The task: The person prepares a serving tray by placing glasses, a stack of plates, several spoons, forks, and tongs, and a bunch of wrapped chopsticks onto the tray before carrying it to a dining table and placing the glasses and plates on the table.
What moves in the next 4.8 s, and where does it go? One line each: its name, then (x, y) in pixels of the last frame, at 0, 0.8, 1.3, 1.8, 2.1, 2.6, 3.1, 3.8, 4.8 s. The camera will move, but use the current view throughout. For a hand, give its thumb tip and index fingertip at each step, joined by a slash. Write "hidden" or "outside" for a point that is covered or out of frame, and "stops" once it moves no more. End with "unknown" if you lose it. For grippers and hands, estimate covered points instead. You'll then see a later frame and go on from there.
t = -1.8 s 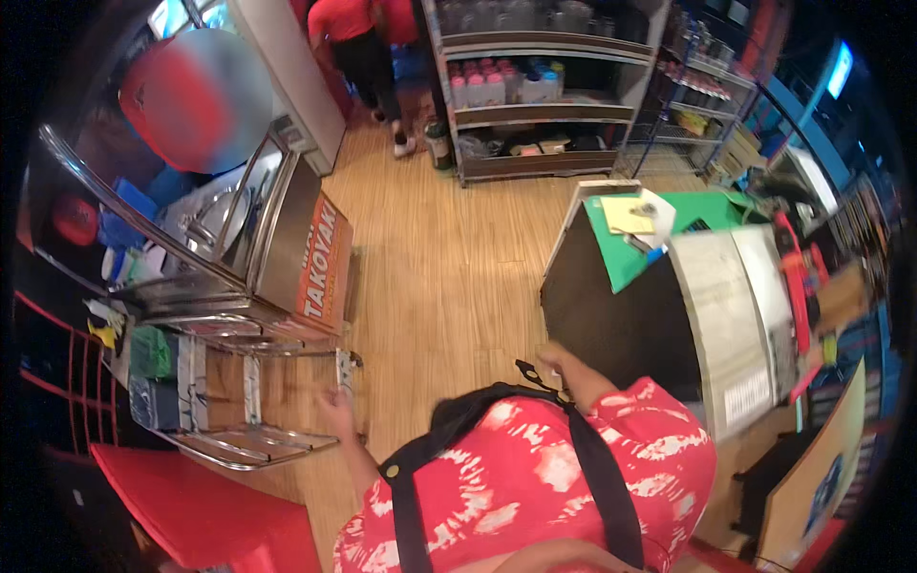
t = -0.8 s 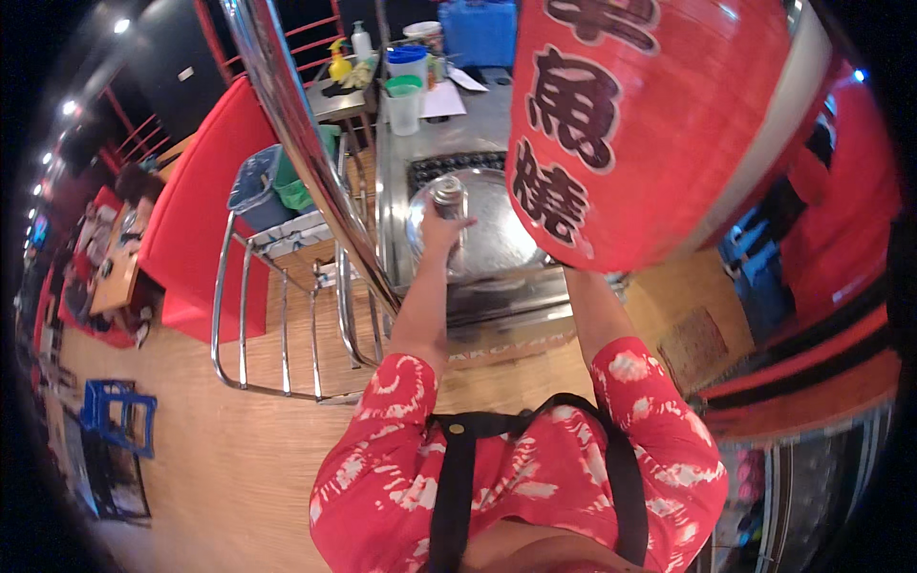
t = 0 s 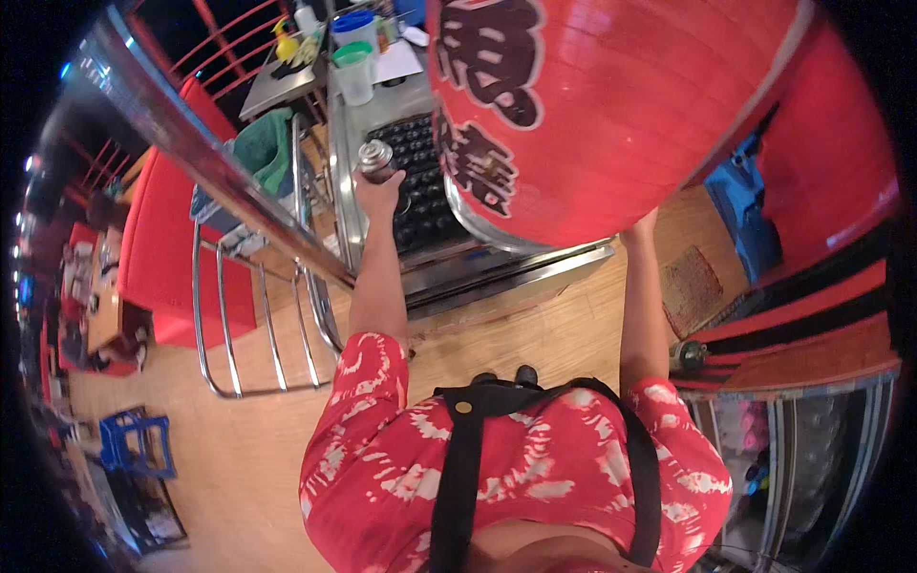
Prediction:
round steel serving tray: (490, 222) (672, 420) (685, 499) outside outside outside outside outside hidden
butane gas canister: (377, 163) (371, 186) hidden hidden hidden hidden hidden hidden hidden
left hand: (402, 174)/(373, 168) (412, 188)/(377, 194) (619, 327)/(603, 312) (711, 478)/(721, 467) (733, 524)/(747, 516) outside outside outside unknown
right hand: (631, 182)/(637, 174) (714, 498)/(720, 497) (692, 569)/(695, 570) outside outside outside outside outside unknown

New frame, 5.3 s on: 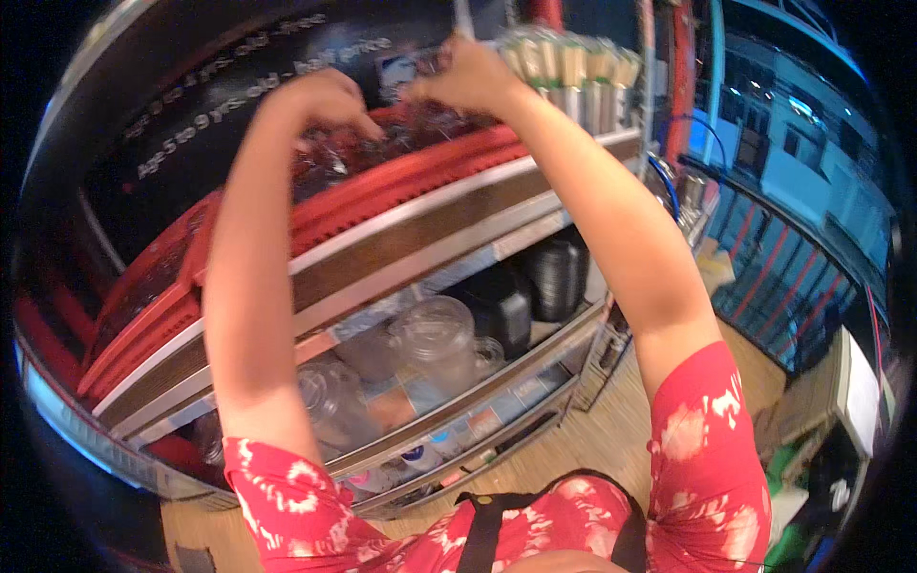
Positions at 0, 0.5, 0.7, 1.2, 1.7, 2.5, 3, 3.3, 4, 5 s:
clear drinking glass: (437, 79) (843, 385) (802, 504) (779, 569) (802, 542) (802, 542) (802, 542) (802, 542) (802, 542) hidden
clear drinking glass: (324, 148) (777, 337) (825, 376) (818, 517) (825, 517) (826, 514) (822, 516) (823, 520) (818, 523) hidden
left hand: (377, 138)/(359, 121) (804, 321)/(762, 247) (820, 386)/(817, 366) (800, 532)/(814, 511) (809, 530)/(824, 511) (808, 527)/(824, 504) (806, 527)/(823, 506) (807, 531)/(824, 512) (786, 523)/(799, 506) (313, 96)/(298, 85)
right hand: (411, 91)/(443, 61) (851, 393)/(842, 384) (812, 519)/(808, 513) (783, 558)/(786, 568) unknown

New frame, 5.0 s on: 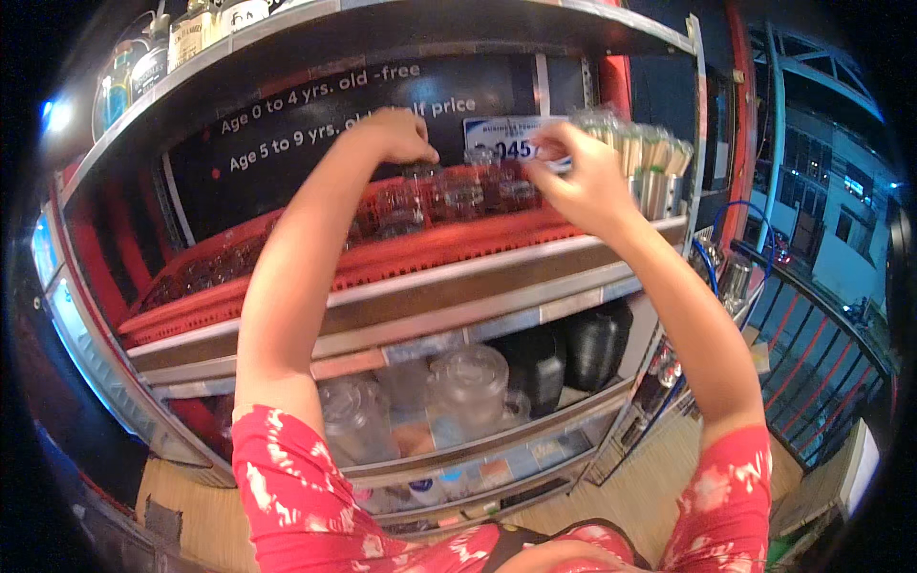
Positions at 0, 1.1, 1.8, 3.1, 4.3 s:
clear drinking glass: (510, 183) (791, 503) hidden hidden hidden
clear drinking glass: (415, 183) (771, 358) hidden hidden hidden
left hand: (432, 162)/(420, 147) (748, 367)/(785, 355) unknown
right hand: (536, 161)/(543, 141) (812, 522)/(790, 507) unknown

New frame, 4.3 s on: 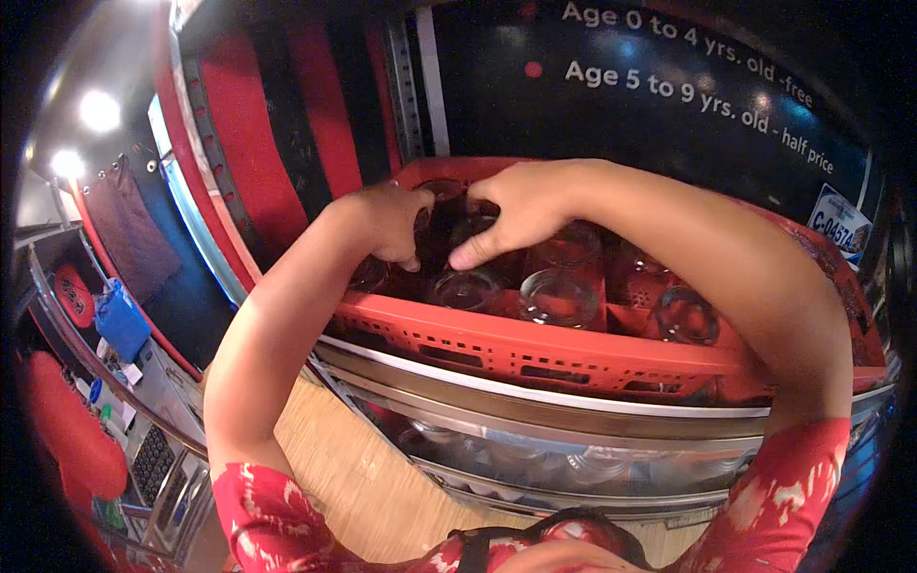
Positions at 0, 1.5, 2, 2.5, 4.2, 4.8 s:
clear drinking glass: (434, 215) (356, 145) hidden hidden hidden hidden
clear drinking glass: (476, 236) (422, 231) (452, 241) hidden hidden hidden
left hand: (416, 276)/(423, 218) (354, 180)/(288, 128) unknown
right hand: (461, 273)/(481, 218) (426, 283)/(399, 224) (432, 320)/(413, 241) unknown

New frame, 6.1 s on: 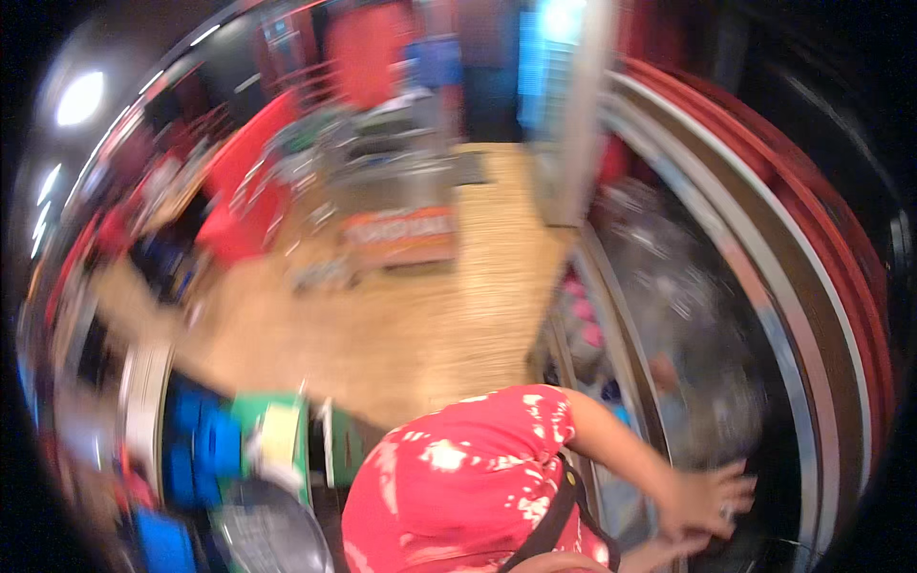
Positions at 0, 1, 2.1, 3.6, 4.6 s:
stack of black plates: hidden hidden (737, 511) (736, 522) (584, 559)
left hand: (688, 541)/(726, 531) (633, 563)/(666, 560) (736, 507)/(759, 495) (749, 481)/(740, 518) (631, 526)/(590, 569)
right hand: (674, 409)/(681, 394) (657, 483)/(661, 470) (725, 531)/(733, 526) (704, 505)/(710, 525) (526, 564)/outside

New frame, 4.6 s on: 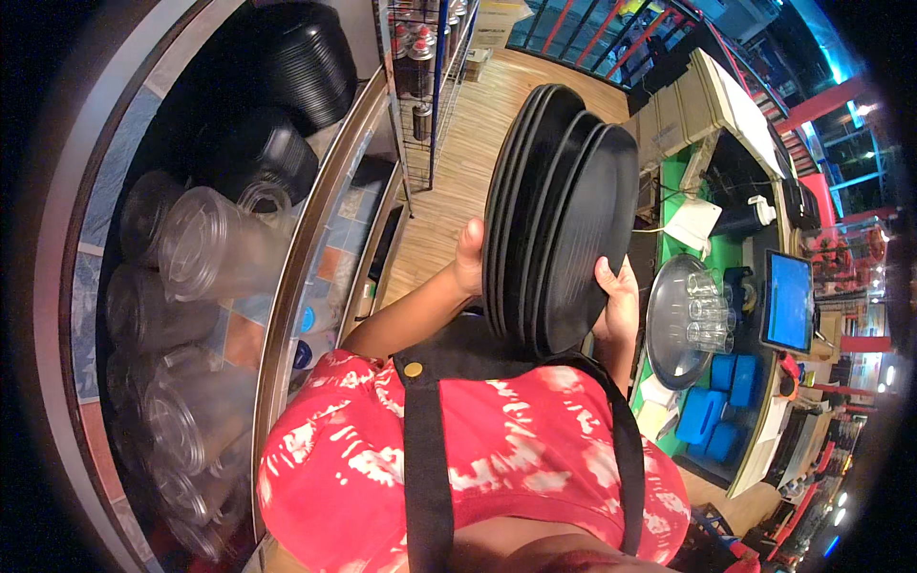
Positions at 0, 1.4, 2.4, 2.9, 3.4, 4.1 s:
stack of black plates: (559, 222) (753, 295) (769, 299) (770, 318) (772, 322) (753, 178)
left hand: (453, 222)/(544, 188) (756, 286)/(746, 281) (762, 282)/(758, 265) (769, 293)/(762, 293) (773, 294)/(764, 291) (605, 29)/(582, 19)
right hand: (603, 256)/(599, 232) (741, 306)/(737, 307) (769, 297)/(754, 295) (769, 332)/(758, 354) (764, 340)/(758, 364) (671, 113)/(669, 112)

